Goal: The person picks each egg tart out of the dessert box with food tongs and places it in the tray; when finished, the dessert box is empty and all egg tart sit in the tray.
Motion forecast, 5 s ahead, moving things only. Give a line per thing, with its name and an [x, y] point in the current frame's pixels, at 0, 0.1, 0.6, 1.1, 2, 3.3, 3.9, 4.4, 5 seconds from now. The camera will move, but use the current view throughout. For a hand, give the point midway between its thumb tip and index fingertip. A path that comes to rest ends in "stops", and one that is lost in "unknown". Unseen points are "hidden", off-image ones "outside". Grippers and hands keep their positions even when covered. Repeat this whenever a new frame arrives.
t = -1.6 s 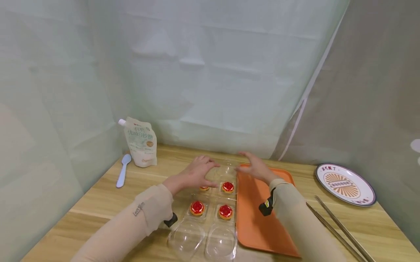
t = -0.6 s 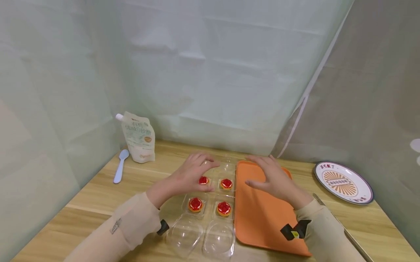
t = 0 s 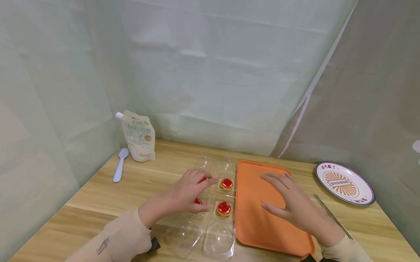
metal food tongs: [339, 227] [339, 227] [339, 227] [339, 227] [339, 227] [342, 229] [343, 225] [343, 218] [326, 210]
left hand: [207, 195] [207, 198] [208, 203] stops
right hand: [255, 191] [258, 194] [287, 208] [309, 210] [323, 218] [329, 227] [333, 223] [332, 219] [319, 212]

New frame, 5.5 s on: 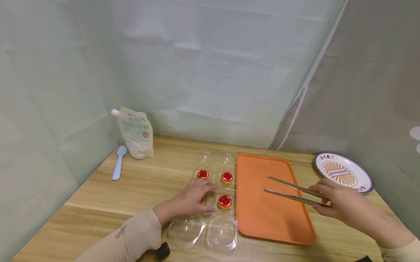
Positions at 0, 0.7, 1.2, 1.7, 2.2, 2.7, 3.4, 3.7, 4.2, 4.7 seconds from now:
metal food tongs: [315, 198] [293, 201] [281, 201] [275, 202] [269, 203] [268, 202] [271, 201] [276, 201] [288, 201] [304, 203]
egg tart with red topping: [225, 202] [225, 202] [225, 202] [225, 202] [225, 202] [225, 201] [226, 197] [229, 194] [238, 190] [250, 190]
right hand: [305, 201] [276, 204] [267, 205] [260, 205] [256, 206] [254, 206] [255, 204] [259, 204] [270, 202] [284, 203]

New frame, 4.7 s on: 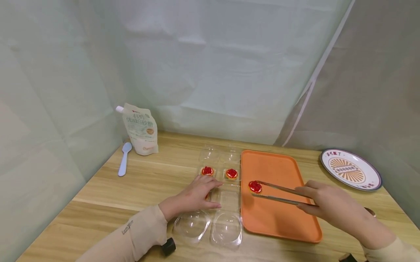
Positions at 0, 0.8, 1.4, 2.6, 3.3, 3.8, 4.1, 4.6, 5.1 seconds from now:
metal food tongs: [310, 201] [327, 214] [333, 220] [328, 207] [294, 192] [267, 192] [255, 193] [245, 194] [243, 194]
egg tart with red topping: [255, 187] [273, 197] [278, 203] [277, 207] stops
left hand: [215, 196] [215, 196] [215, 196] [196, 191] [187, 193] stops
right hand: [290, 201] [308, 214] [313, 220] [318, 209] [280, 196] [253, 195] [241, 197] [233, 197] [231, 198]

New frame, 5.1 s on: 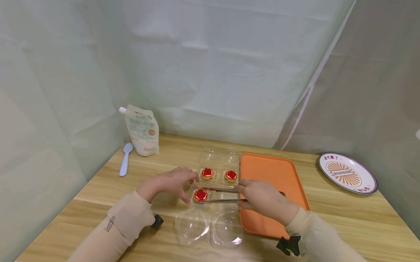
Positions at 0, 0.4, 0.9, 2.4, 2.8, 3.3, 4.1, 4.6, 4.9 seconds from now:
metal food tongs: [242, 195] [242, 195] [245, 194] [289, 199] [297, 206] [304, 214] [307, 219] [304, 201] [297, 194]
egg tart with red topping: [201, 195] [201, 196] [202, 195] [241, 187] [247, 193] [254, 201] [256, 206] stops
left hand: [188, 194] [187, 194] [187, 194] [188, 194] [187, 194] [188, 194] [187, 194] [188, 190] [194, 187]
right hand: [230, 198] [230, 198] [231, 197] [274, 201] [281, 207] [288, 217] [292, 220] [289, 202] [283, 196]

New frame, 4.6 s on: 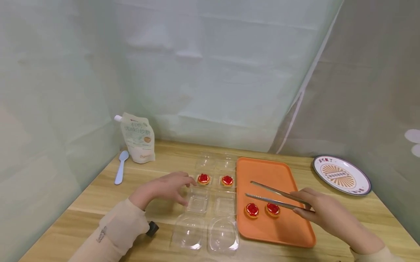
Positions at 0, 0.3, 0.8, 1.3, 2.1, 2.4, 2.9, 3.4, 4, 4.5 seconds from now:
metal food tongs: [299, 203] [292, 197] [281, 185] [274, 179] [263, 180] [262, 180] [261, 181] [264, 180] [278, 182] [290, 185]
egg tart with red topping: [227, 180] [227, 180] [227, 180] [227, 180] [227, 180] [228, 181] [228, 181] [229, 179] [237, 177] [248, 177]
left hand: [185, 196] [190, 193] [198, 178] [210, 175] [216, 179] stops
right hand: [285, 205] [279, 199] [270, 188] [261, 181] [252, 184] [251, 185] [250, 185] [252, 185] [263, 185] [274, 187]

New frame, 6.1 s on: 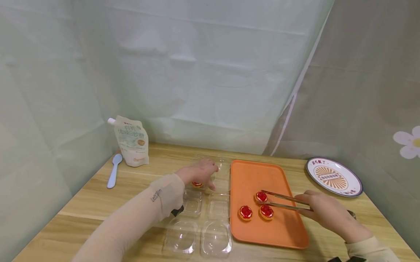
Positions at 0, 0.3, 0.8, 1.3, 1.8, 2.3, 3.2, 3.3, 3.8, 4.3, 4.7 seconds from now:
metal food tongs: [307, 206] [309, 207] [304, 204] [288, 194] [269, 184] [247, 178] [232, 178] [231, 178] [229, 179] [230, 179] [235, 176]
left hand: [209, 181] [207, 178] [194, 173] [185, 172] [183, 175] [184, 178] stops
right hand: [289, 208] [290, 208] [288, 204] [276, 194] [258, 186] [237, 180] [223, 184] [222, 183] [219, 182] [220, 181] [223, 181]

